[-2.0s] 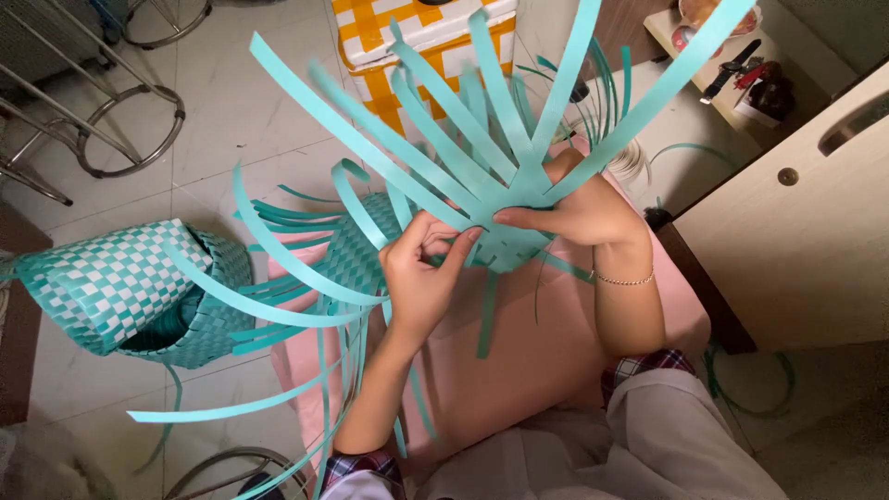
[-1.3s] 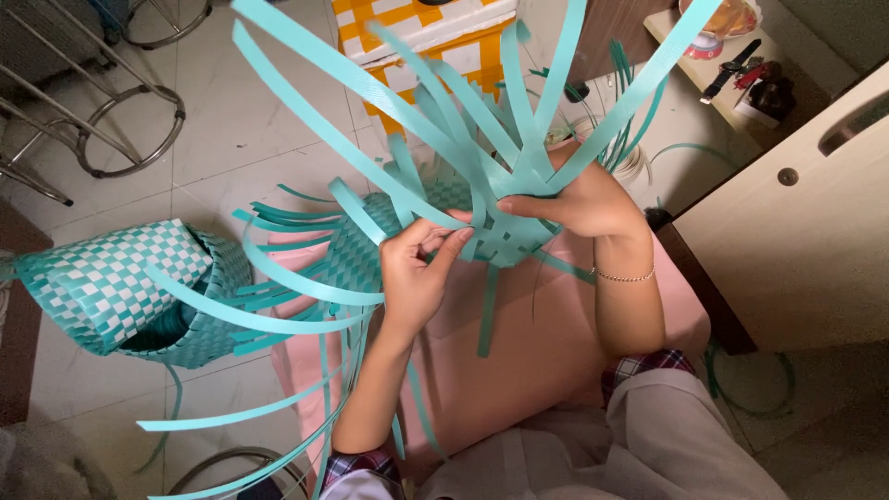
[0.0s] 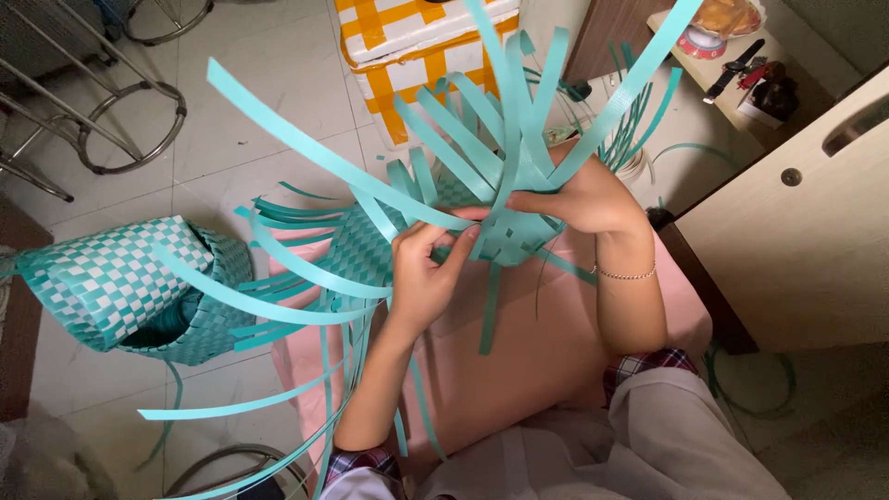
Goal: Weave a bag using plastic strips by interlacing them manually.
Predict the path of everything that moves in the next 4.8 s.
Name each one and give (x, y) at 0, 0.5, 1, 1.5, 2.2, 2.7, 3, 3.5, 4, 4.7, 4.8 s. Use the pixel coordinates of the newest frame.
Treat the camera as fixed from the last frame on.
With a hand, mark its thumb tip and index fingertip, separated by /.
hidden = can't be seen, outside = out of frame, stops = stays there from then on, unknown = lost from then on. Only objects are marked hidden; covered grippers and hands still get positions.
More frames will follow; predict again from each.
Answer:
partly woven teal plastic strip bag: (465, 197) (462, 196) (462, 201) (461, 209) (460, 198) (453, 200) (448, 205) (450, 201) (450, 205) (444, 214) (443, 215)
left hand: (471, 229)/(479, 219) (476, 220)/(469, 205) (464, 221)/(410, 190) (451, 221)/(437, 230) (461, 215)/(455, 200) (458, 209)/(410, 178) (458, 200)/(428, 180) (451, 203)/(442, 211) (439, 191)/(442, 185) (434, 191)/(432, 182) (433, 193)/(428, 182)
right hand: (507, 200)/(500, 185) (491, 220)/(484, 205) (495, 220)/(491, 206) (503, 246)/(525, 238) (491, 207)/(495, 196) (479, 203)/(473, 192) (471, 201)/(467, 181) (474, 202)/(473, 186) (469, 205)/(471, 202) (468, 200)/(470, 194) (470, 202)/(466, 196)

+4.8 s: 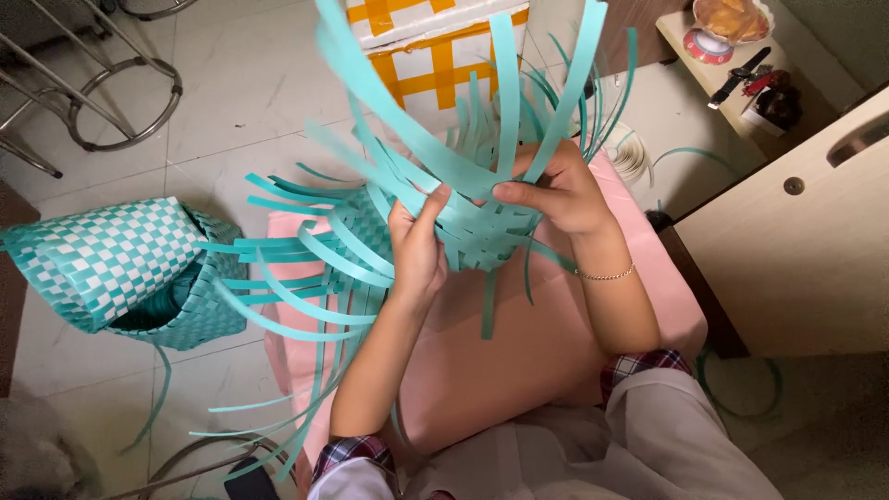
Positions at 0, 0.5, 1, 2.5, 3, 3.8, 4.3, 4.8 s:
partly woven teal plastic strip bag: (456, 206) (453, 196) (461, 194) (463, 195) (464, 195) (454, 188) (458, 190) (460, 199)
left hand: (445, 183)/(440, 172) (465, 202)/(446, 188) (461, 193)/(452, 193) (439, 176)/(423, 145) (353, 167)/(199, 217) (486, 248)/(466, 244) (474, 215)/(471, 215) (452, 179)/(427, 203)
right hand: (485, 193)/(481, 187) (488, 187)/(496, 188) (478, 158)/(487, 164) (553, 119)/(545, 108) (526, 140)/(514, 123) (491, 177)/(479, 174) (492, 174)/(507, 116) (476, 257)/(488, 233)

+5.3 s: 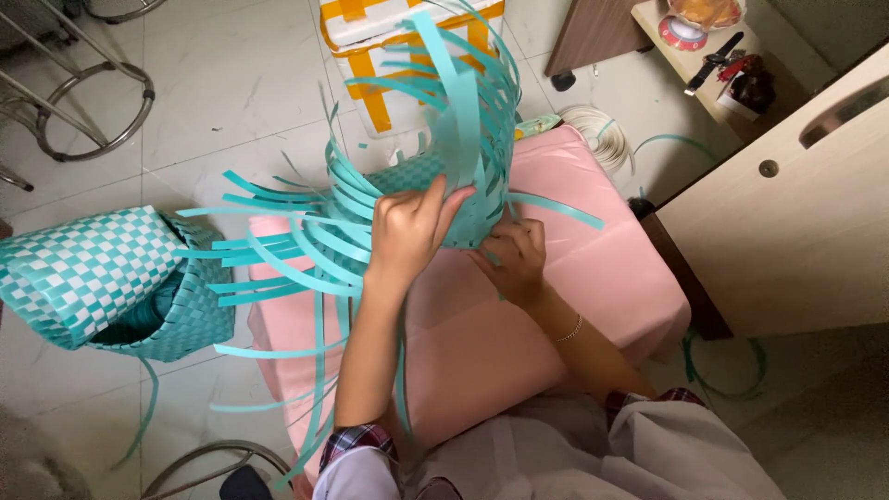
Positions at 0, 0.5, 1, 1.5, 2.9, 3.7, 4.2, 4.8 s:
left hand: (470, 193)/(444, 184) (464, 186)/(442, 186) (468, 183)/(439, 203) (454, 184)/(434, 184) (452, 206)/(436, 193) (452, 207)/(438, 186) (462, 222)/(459, 188) (464, 221)/(461, 194)
right hand: (465, 243)/(484, 244) (467, 243)/(491, 229) (468, 240)/(495, 225) (472, 237)/(492, 220) (465, 249)/(484, 245) (472, 246)/(484, 232) (480, 249)/(489, 222) (492, 246)/(489, 228)

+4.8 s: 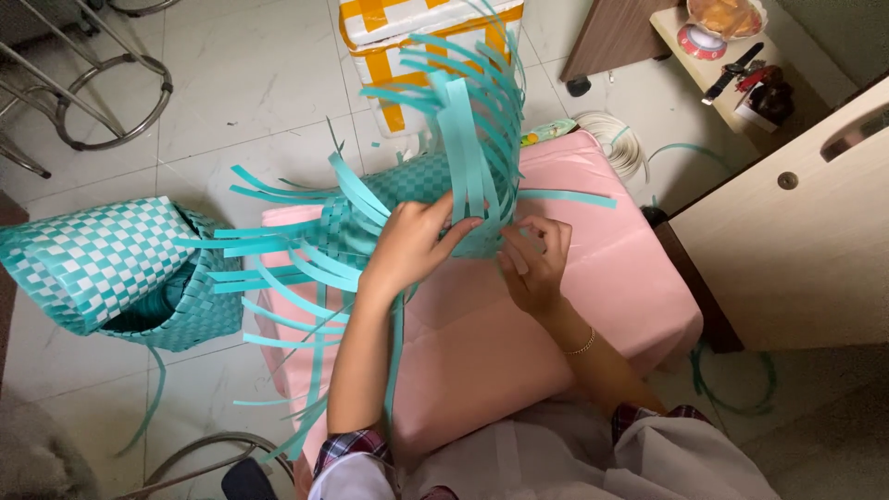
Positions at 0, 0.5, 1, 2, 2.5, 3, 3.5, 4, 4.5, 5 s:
partly woven teal plastic strip bag: (435, 186) (439, 185) (436, 186) (433, 188) (433, 190) (430, 189) (425, 187) (433, 188) (443, 190) (452, 181)
left hand: (474, 220)/(473, 192) (469, 219)/(470, 192) (474, 220)/(480, 200) (489, 231)/(490, 215) (484, 232)/(489, 225) (504, 227)/(502, 178) (492, 239)/(486, 225) (441, 230)/(440, 200) (432, 210)/(441, 174) (463, 227)/(446, 200)
right hand: (501, 246)/(499, 228) (502, 253)/(509, 224) (499, 252)/(499, 225) (503, 253)/(501, 231) (498, 254)/(494, 233) (497, 252)/(491, 231) (464, 244)/(459, 236) (459, 179)/(444, 166) (473, 166)/(463, 168) (512, 106)/(491, 119)

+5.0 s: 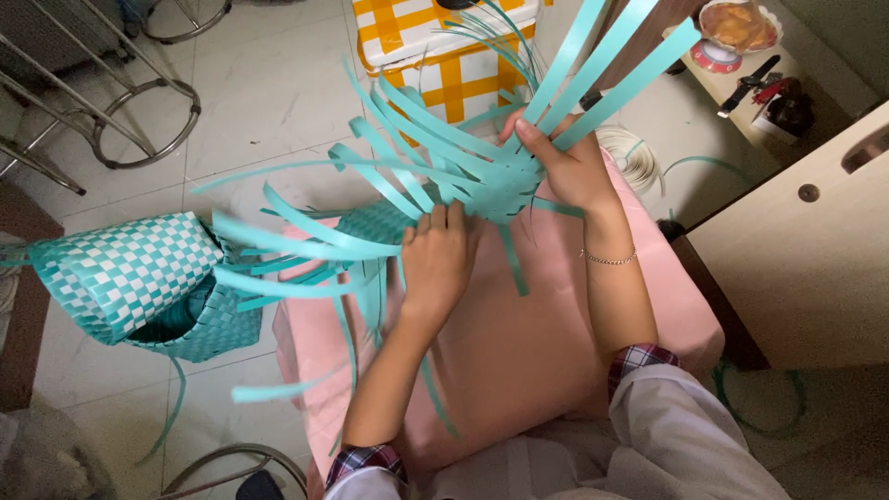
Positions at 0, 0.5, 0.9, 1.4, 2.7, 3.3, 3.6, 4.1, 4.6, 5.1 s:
partly woven teal plastic strip bag: (461, 192) (464, 199) (469, 215) (480, 216) (470, 200) (479, 195) stops
left hand: (472, 236)/(456, 210) (469, 234)/(458, 235) (448, 232)/(429, 206) (509, 271)/(468, 222) (458, 212)/(408, 153) (454, 210)/(396, 165) (472, 210)/(441, 174) (461, 201)/(443, 156) (468, 200)/(436, 150) (474, 202)/(438, 153)
right hand: (517, 121)/(497, 133) (538, 133)/(518, 144) (617, 163)/(590, 171) (626, 154)/(604, 162) (507, 186)/(525, 160) (522, 157)/(532, 120) (502, 172)/(510, 119) (498, 182)/(507, 133) (502, 190)/(493, 126) (503, 188)/(497, 134)

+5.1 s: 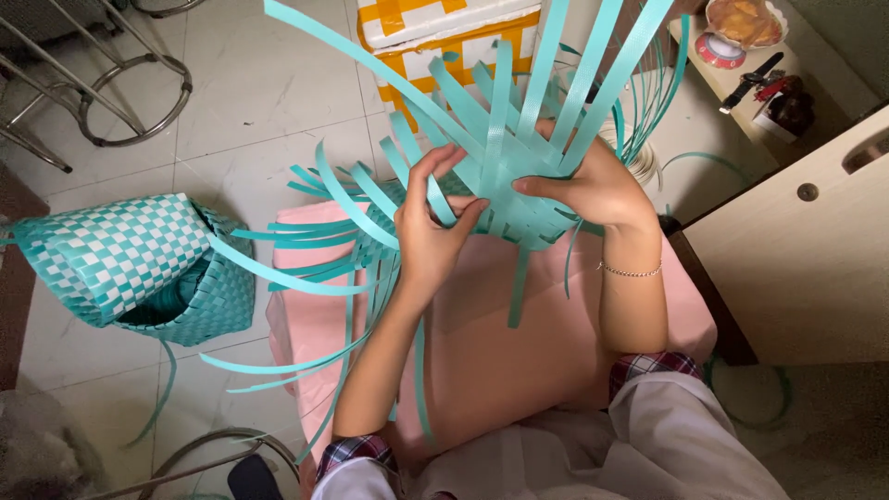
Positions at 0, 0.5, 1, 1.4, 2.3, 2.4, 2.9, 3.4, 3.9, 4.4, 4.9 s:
partly woven teal plastic strip bag: (483, 192) (482, 191) (481, 191) (480, 192) (480, 191) (479, 192) (473, 191) (469, 192) stops
left hand: (483, 201)/(448, 148) (484, 199)/(421, 140) (486, 190)/(418, 145) (486, 201)/(412, 155) (486, 195)/(478, 195) (488, 200)/(483, 198) (479, 191)/(464, 196) (494, 182)/(476, 197) (461, 203)/(459, 200) (481, 195)/(473, 201) (481, 203)/(470, 202)
right hand: (514, 187)/(510, 130) (515, 180)/(506, 128) (524, 196)/(518, 159) (518, 192)/(509, 153) (498, 183)/(522, 113) (502, 172)/(531, 101) (503, 198)/(510, 161) (495, 182)/(519, 165) (490, 208)/(501, 179) (493, 200)/(493, 176) (487, 179)/(496, 167)

